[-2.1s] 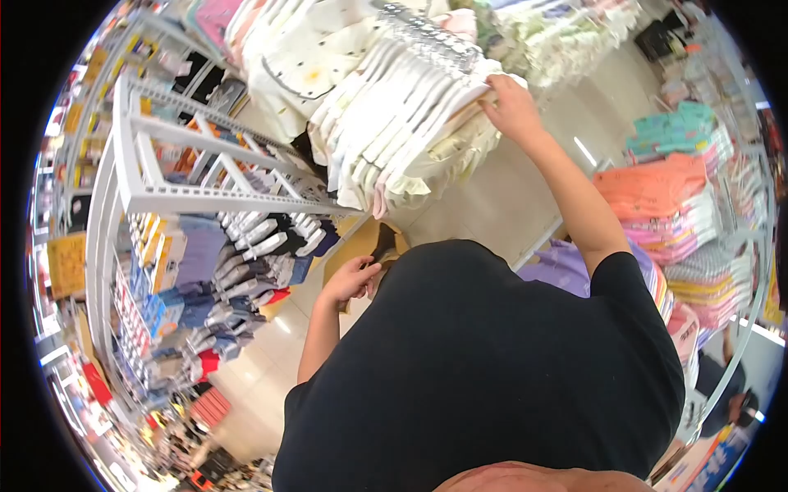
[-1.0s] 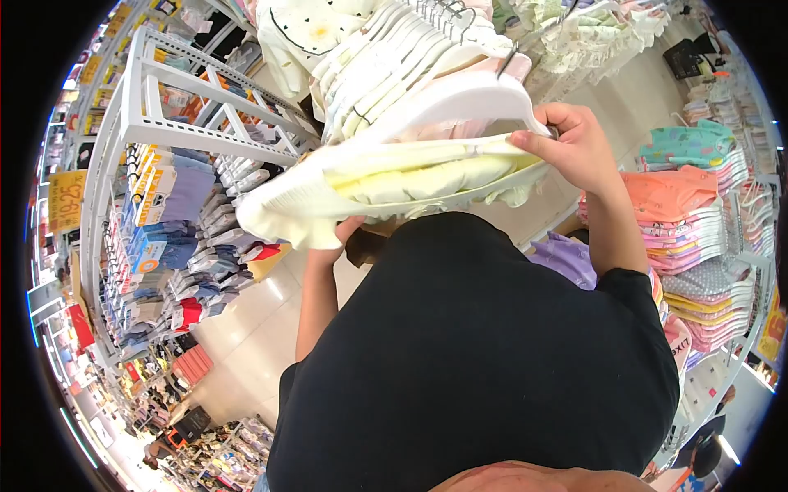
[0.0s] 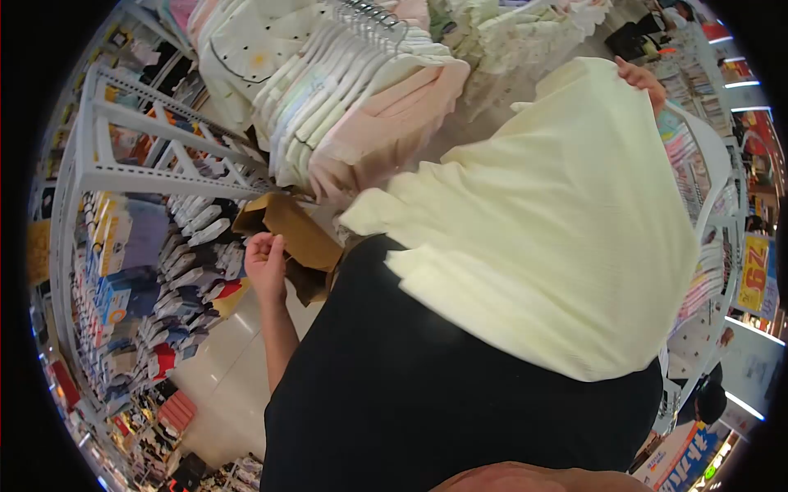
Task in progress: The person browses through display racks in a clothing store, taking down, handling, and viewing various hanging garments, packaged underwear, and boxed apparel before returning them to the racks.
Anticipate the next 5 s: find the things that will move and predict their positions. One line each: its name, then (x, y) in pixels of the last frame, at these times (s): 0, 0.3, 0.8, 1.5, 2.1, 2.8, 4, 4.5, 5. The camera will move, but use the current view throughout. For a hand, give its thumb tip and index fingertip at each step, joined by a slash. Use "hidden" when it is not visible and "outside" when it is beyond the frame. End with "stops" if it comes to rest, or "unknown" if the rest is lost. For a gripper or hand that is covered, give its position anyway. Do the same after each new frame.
pale yellow ruffled dress on hanger: (554, 221) (612, 209) (425, 166) (401, 153) (382, 149) (374, 145) (378, 144) (386, 153) (402, 151)
brown paper shopping bag: (293, 240) (296, 238) (304, 220) (295, 198) (297, 201) (299, 219) (300, 223) (295, 247) (334, 261)
left hand: (277, 238)/(270, 235) (280, 240)/(271, 233) (321, 228)/(294, 195) (327, 217)/(329, 215) (320, 215)/(321, 215) (308, 218)/(309, 219) (304, 223)/(305, 229) (288, 234)/(288, 238) (328, 260)/(329, 269)
right hand: (651, 93)/(636, 85) (624, 69)/(613, 64) (517, 87)/(523, 84) (454, 90)/(464, 87) (434, 81)/(434, 73) (430, 84)/(432, 74) (462, 109)/(467, 95) (486, 128)/(484, 120) (501, 178)/(502, 180)

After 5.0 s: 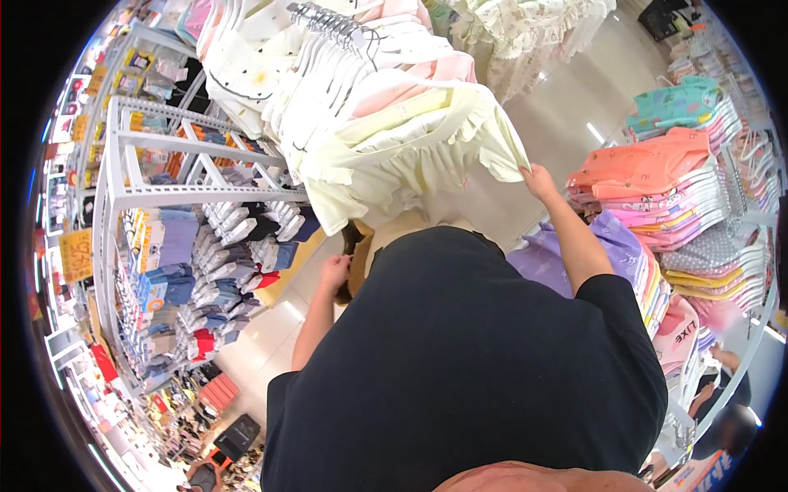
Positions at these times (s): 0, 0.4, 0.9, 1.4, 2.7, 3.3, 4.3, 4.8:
pale yellow ruffled dress on hanger: (412, 148) (407, 122) stops
cream floral print dress on hanger: (548, 39) (548, 39) (548, 39) (548, 39) outside outside outside (534, 3)
brown paper shopping bag: (355, 256) (367, 239) (386, 198) hidden (488, 101) (483, 85) (490, 33) (486, 57)
left hand: (348, 256)/(350, 263) (378, 259)/(373, 263) (398, 197)/(393, 201) (414, 186)/(409, 190) (489, 115)/(486, 125) (474, 83)/(473, 94) (460, 1)/(468, 9) (465, 30)/(464, 36)
right hand: (521, 169)/(523, 171) (503, 256)/(506, 257) (544, 184)/(546, 190) (540, 163)/(545, 162) (575, 7)/(579, 12) (574, 7)/(573, 2) outside outside

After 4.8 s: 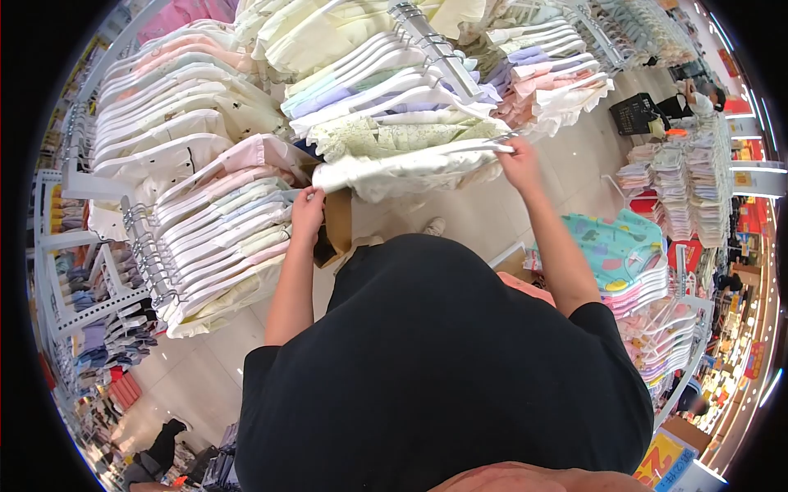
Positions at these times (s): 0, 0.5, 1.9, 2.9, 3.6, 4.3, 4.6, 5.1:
cream floral print dress on hanger: (412, 170) (580, 251) (401, 228) (419, 157) (401, 188) (408, 164) (407, 164) (415, 169)
brown paper shopping bag: (335, 228) (366, 209) hidden (335, 255) (354, 250) (387, 232) (380, 233) (358, 252)
left hand: (321, 188)/(322, 191) (372, 238)/(361, 218) (357, 249)/(355, 234) (340, 272)/(337, 274) (360, 264)/(356, 265) (391, 254)/(387, 257) (380, 261)/(376, 263) (362, 272)/(359, 275)
right hand: (496, 146)/(503, 152) (667, 149)/(649, 164) (508, 173)/(526, 191) (489, 143)/(498, 148) (481, 142)/(485, 143) (508, 157)/(509, 146) (500, 142)/(503, 138) (500, 154)/(518, 127)

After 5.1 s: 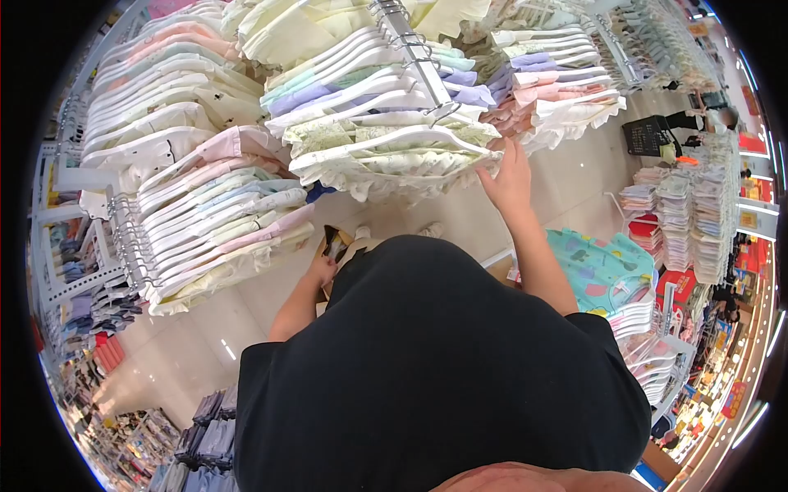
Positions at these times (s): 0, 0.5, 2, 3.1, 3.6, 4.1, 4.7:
white ruffled dress on hanger: (573, 117) (573, 117) (573, 117) (570, 117) (562, 129) (562, 143) (559, 138)
brown paper shopping bag: (335, 246) (329, 247) hidden (460, 173) (514, 157) hidden hidden
left hand: (336, 267)/(334, 269) (335, 264)/(333, 268) (406, 227)/(401, 222) (463, 189)/(452, 188) (523, 168)/(500, 146) (556, 150)/(536, 133) (517, 174)/(504, 165)
right hand: (482, 167)/(505, 140) (405, 188)/(404, 157) (496, 291)/(493, 289) (616, 108)/(625, 96) (637, 113)/(637, 117) (655, 137)/(660, 142) (648, 124)/(650, 129)

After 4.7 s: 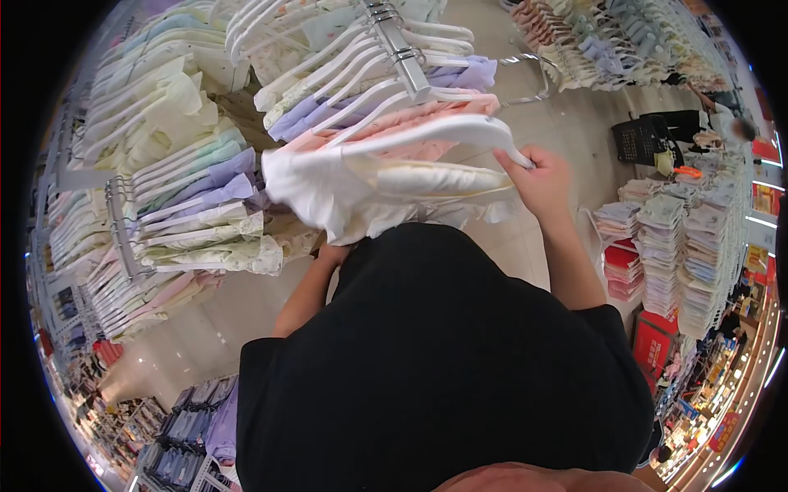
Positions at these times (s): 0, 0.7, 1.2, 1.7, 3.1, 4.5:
white ruffled dress on hanger: (388, 191) (411, 174) (403, 161) stops
brown paper shopping bag: hidden (325, 239) (331, 243) (389, 207) (477, 105) (568, 246)
left hand: (358, 234)/(351, 220) (327, 258)/(322, 254) (339, 263)/(332, 257) (380, 237)/(369, 228) (485, 126)/(475, 126) (577, 245)/(582, 248)
right hand: (499, 160)/(512, 168) (466, 141)/(481, 145) (504, 166)/(520, 149) (490, 305)/(495, 304) (586, 157)/(587, 164) (562, 127)/(558, 125)

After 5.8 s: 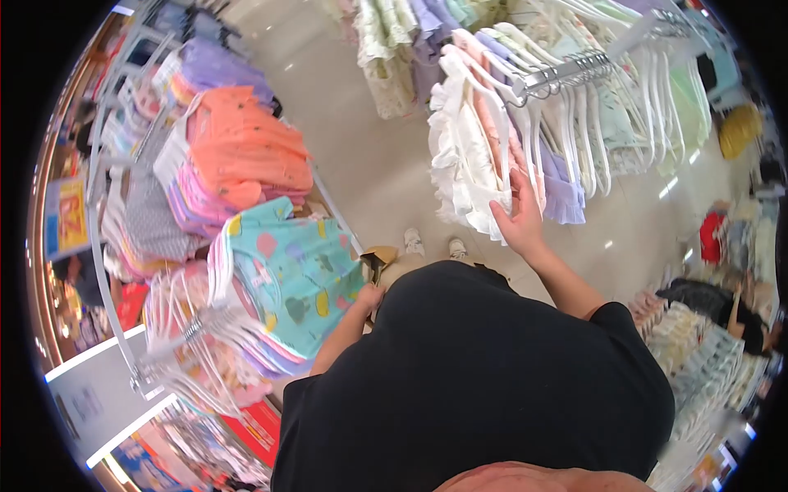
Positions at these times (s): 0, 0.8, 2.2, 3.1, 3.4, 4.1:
white ruffled dress on hanger: (465, 154) (466, 144) (293, 170) (286, 156) (314, 151) (449, 146)
brown paper shopping bag: (378, 262) (361, 192) hidden (252, 206) (283, 209) (360, 198)
left hand: (383, 287)/(375, 295) (336, 178)/(340, 188) (171, 210)/(177, 201) (302, 144)/(288, 142) (349, 152)/(334, 142) (339, 176)/(328, 166)
right hand: (493, 203)/(512, 172) (511, 189)/(518, 178) (389, 196)/(394, 167) (351, 186)/(341, 132) (357, 164)/(363, 156) (531, 142)/(534, 134)

